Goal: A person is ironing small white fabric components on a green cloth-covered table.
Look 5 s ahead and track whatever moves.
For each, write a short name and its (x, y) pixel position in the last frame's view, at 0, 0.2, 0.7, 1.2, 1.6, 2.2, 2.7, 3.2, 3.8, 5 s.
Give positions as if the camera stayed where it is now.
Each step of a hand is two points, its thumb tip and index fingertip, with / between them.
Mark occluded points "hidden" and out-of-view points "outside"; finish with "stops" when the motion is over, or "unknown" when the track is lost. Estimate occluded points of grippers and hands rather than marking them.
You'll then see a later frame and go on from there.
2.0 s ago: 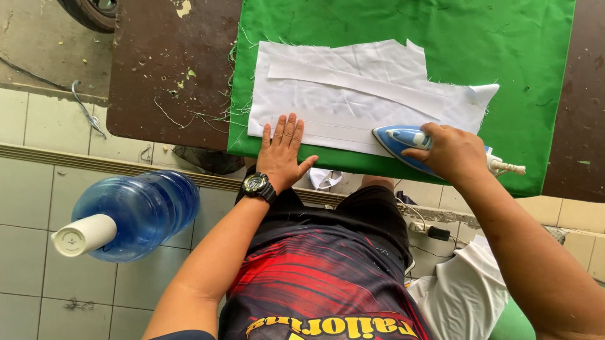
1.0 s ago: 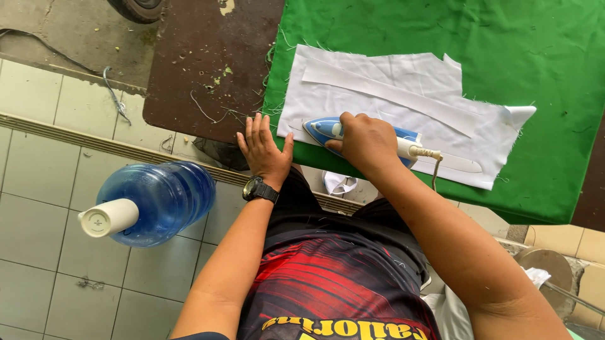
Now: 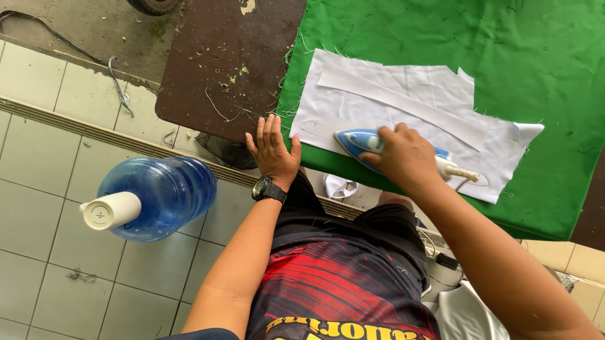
blue and white iron: (389, 154) (414, 161) (401, 160) (344, 139) (381, 121) (489, 168) (494, 175) (534, 190) (560, 232) (488, 228)
left hand: (296, 136)/(278, 119) (296, 136)/(278, 119) (295, 136)/(278, 119) (290, 135)/(277, 119) (290, 136)/(279, 120) (291, 135)/(279, 118) (290, 135)/(279, 119) (291, 134)/(280, 120) (290, 136)/(282, 122) (413, 201)/(415, 163)
right hand: (365, 156)/(384, 138) (390, 163)/(412, 142) (383, 163)/(409, 149) (319, 141)/(344, 127) (373, 131)/(401, 112) (487, 173)/(505, 171) (496, 185)/(519, 184) (543, 204)/(564, 203) (567, 240)/(587, 244) (497, 216)/(516, 205)

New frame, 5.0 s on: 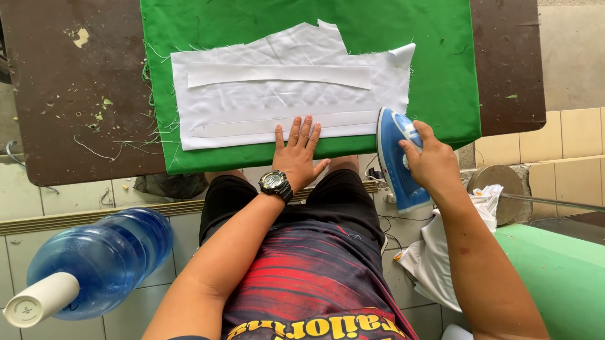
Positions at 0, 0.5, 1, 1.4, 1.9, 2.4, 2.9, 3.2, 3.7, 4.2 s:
blue and white iron: (402, 158) (414, 167) (397, 152) (408, 162) (448, 198) (441, 193) (437, 194) (435, 192) (431, 192) (430, 194)
curved white collar strip: (279, 73) (279, 73) (279, 73) (279, 73) (281, 76) (283, 74) (290, 83) (294, 99) (285, 101) (287, 96)
left hand: (330, 162)/(318, 126) (319, 168)/(306, 132) (320, 166)/(307, 134) (320, 165)/(306, 134) (271, 88)/(269, 71) (269, 81)/(265, 70) (274, 86)/(273, 79) (278, 113)/(274, 95) (303, 113)/(293, 94) (313, 98)/(305, 92)
right hand: (403, 144)/(417, 127) (418, 150)/(427, 129) (402, 139)/(410, 121) (411, 145)/(420, 126) (461, 183)/(468, 166) (452, 177)/(459, 162) (446, 180)/(453, 164) (445, 178)/(450, 162) (440, 178)/(447, 161) (439, 180)/(446, 164)

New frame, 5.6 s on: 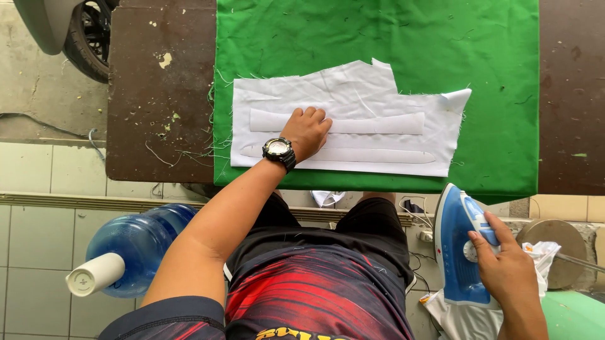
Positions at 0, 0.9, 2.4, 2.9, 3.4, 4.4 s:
blue and white iron: (465, 246) (460, 240) (422, 219) (381, 175) (365, 163) (350, 153)
left hand: (323, 132)/(322, 128) (342, 163)/(339, 131) (342, 161)/(339, 129) (333, 150)/(331, 126) (332, 149)/(330, 126) (263, 123)/(248, 103)
right hand: (476, 233)/(487, 213) (469, 229)/(480, 207) (428, 211)/(436, 183) (381, 163)/(390, 140) (363, 148)/(373, 126) (348, 136)/(357, 117)

